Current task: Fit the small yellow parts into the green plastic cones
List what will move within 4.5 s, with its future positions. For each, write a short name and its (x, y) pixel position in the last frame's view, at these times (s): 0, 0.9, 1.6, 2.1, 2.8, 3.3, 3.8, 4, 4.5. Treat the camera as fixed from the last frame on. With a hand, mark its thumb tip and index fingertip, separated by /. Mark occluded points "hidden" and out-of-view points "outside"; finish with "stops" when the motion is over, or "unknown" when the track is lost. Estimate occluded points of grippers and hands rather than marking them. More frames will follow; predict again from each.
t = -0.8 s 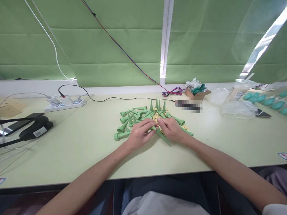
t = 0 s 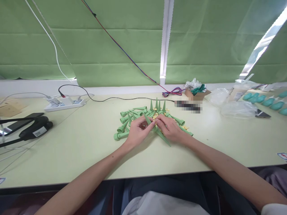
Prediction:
green plastic cone: (148, 121) (151, 125) (153, 126) (151, 123) (150, 123) (152, 125) (153, 124) (154, 123) (172, 106)
left hand: (156, 122)/(154, 124) (156, 127)/(156, 127) (153, 127)/(158, 124) (155, 124)/(157, 122) (154, 123)/(157, 120) (152, 127)/(154, 129) (152, 127)/(152, 130) (154, 127)/(154, 129) (155, 125)/(156, 123)
right hand: (157, 120)/(158, 126) (157, 120)/(162, 126) (158, 119)/(163, 125) (157, 118)/(163, 124) (159, 115)/(165, 122) (152, 127)/(154, 126) (154, 126)/(156, 126) (155, 124)/(157, 125) (170, 105)/(172, 109)

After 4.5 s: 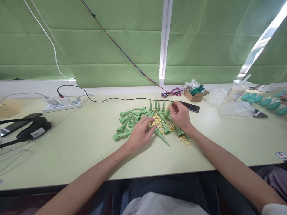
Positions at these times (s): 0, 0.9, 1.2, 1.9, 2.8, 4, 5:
left hand: (155, 126)/(155, 123) (155, 127)/(156, 127) (155, 128)/(157, 128) (156, 129)/(157, 129) (157, 129)/(158, 129) (156, 129)/(157, 129) (154, 126)/(155, 118)
right hand: (169, 105)/(172, 109) (172, 105)/(172, 107) (171, 105)/(171, 107) (171, 104)/(172, 105) (166, 116)/(166, 114) (164, 113)/(162, 107) (159, 116)/(161, 111)

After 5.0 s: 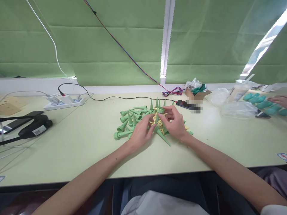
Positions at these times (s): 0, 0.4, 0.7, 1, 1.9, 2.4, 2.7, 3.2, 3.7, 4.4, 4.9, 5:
green plastic cone: (158, 116) (158, 119) (152, 120) (147, 117) (146, 117) (147, 118) (147, 118) (148, 118) (148, 119) (149, 121) stops
left hand: (155, 125)/(155, 117) (155, 127)/(158, 117) (154, 122)/(155, 119) (150, 113)/(148, 120) (150, 114)/(146, 122) (151, 114)/(145, 124) (151, 115)/(144, 125) (152, 115)/(144, 125) (152, 116)/(145, 125) (154, 116)/(145, 124) (156, 118)/(149, 125) (155, 118)/(148, 125)
right hand: (160, 115)/(162, 110) (158, 114)/(162, 112) (156, 116)/(159, 118) (154, 119)/(160, 124) (168, 110)/(168, 113) (170, 116)/(167, 115) (170, 116)/(169, 118) (169, 116)/(169, 118) (169, 116)/(169, 117) (158, 117)/(157, 120) (158, 119)/(155, 122) (158, 120)/(154, 121)

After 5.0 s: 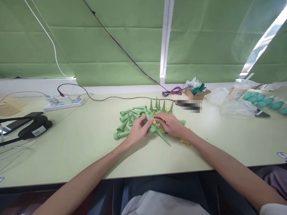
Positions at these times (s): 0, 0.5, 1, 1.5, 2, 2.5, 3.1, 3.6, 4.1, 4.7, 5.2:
left hand: (155, 118)/(148, 125) (155, 118)/(147, 125) (152, 115)/(151, 120) (152, 116)/(151, 120) (152, 117)/(150, 122) (152, 119)/(146, 125) (153, 122)/(148, 127) (154, 123)/(152, 126) (154, 123)/(154, 124) (151, 118)/(150, 115) (153, 115)/(151, 126)
right hand: (157, 119)/(153, 120) (156, 121)/(154, 123) (160, 116)/(158, 118) (157, 120)/(155, 122) (157, 120)/(155, 123) (156, 121)/(156, 124) (155, 121)/(158, 125) (156, 120)/(159, 126) (154, 119)/(159, 125) (158, 115)/(160, 121) (160, 115)/(160, 120)

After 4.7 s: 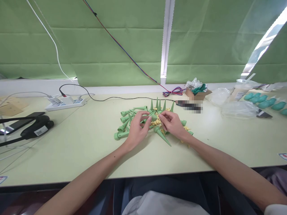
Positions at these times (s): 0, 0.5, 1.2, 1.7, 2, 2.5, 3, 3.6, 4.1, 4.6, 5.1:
green plastic cone: (152, 117) (156, 121) (156, 124) (154, 118) (154, 117) (154, 118) (155, 120) (155, 118) (156, 117) (157, 114) (154, 119)
left hand: (152, 118)/(151, 115) (153, 115)/(152, 126) (156, 120)/(152, 123) (154, 122)/(153, 118) (154, 121)/(153, 117) (151, 114)/(156, 130) (153, 116)/(154, 128) (157, 122)/(155, 120) (156, 124)/(155, 118) (154, 120)/(152, 122) (153, 117)/(154, 131)

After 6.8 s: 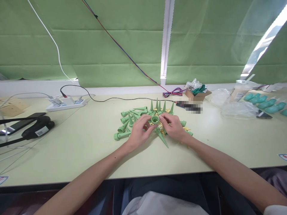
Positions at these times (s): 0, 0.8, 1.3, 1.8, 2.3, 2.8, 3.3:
left hand: (156, 125)/(154, 121) (156, 125)/(157, 121) (154, 124)/(157, 120) (153, 121)/(153, 125) (153, 117)/(153, 126) (156, 120)/(155, 122) (156, 122)/(154, 120)

